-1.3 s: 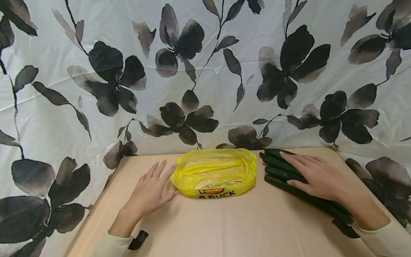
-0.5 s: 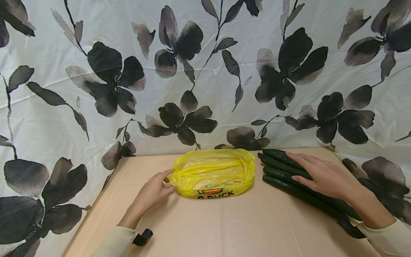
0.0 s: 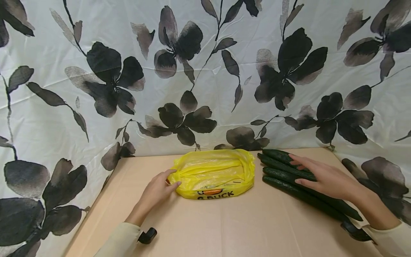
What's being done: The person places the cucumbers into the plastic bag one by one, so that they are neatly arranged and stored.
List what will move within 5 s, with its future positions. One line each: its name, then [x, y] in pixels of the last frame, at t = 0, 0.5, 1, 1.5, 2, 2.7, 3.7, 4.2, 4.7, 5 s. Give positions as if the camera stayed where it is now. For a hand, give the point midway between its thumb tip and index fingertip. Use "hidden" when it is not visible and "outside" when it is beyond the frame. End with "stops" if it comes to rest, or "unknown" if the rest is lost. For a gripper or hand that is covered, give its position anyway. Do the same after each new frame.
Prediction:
right hand: [292, 169] [301, 180] [308, 187] [310, 190] [309, 189] [308, 190] [309, 188] [310, 188] [308, 187] [306, 187]

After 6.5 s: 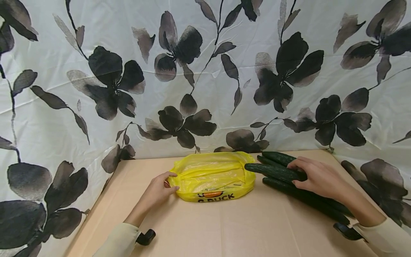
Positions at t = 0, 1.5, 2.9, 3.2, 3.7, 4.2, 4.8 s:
short dark green cucumber: [283, 173] [242, 162] [212, 159] [214, 163] [214, 170] [212, 171] [211, 177]
right hand: [290, 176] [253, 165] [218, 162] [219, 167] [218, 173] [216, 175] [215, 180]

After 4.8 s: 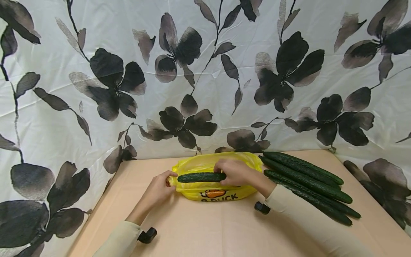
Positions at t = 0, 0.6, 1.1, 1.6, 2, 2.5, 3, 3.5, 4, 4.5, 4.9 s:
short dark green cucumber: [213, 177] [213, 185] stops
right hand: [216, 180] [215, 185] [216, 187] [220, 188] [221, 191] [228, 189] [226, 186] [242, 175] [261, 172] [275, 169] [284, 162]

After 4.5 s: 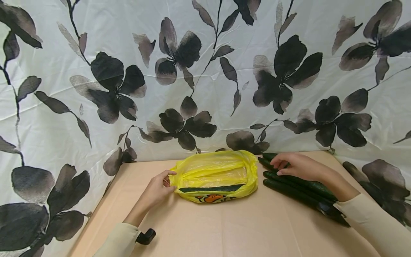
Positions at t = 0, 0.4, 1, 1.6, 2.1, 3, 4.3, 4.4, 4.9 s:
dark green cucumber with a pointed tip: [311, 182] [311, 182] [311, 182] [311, 182] [311, 182] [310, 181] [309, 181] [309, 180] [305, 175]
right hand: [274, 170] [284, 163] [294, 163] [296, 169] [296, 176] [295, 179] [294, 180] [294, 180] [294, 174]

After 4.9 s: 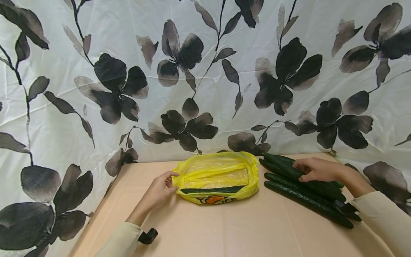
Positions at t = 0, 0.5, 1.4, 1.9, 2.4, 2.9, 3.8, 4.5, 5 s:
dark green cucumber with a pointed tip: [306, 176] [295, 172] [273, 164] [258, 161] [244, 159] [229, 159] [219, 171] [216, 180] [214, 185]
right hand: [295, 176] [288, 170] [268, 163] [255, 161] [241, 161] [226, 161] [218, 173] [214, 182] [212, 186]

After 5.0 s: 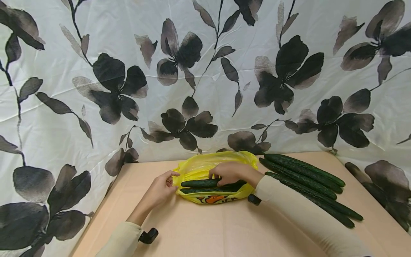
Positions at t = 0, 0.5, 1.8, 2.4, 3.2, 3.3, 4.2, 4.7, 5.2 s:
right hand: [212, 184] [213, 184] [241, 172] [258, 166] [275, 162] [277, 161] [291, 162] stops

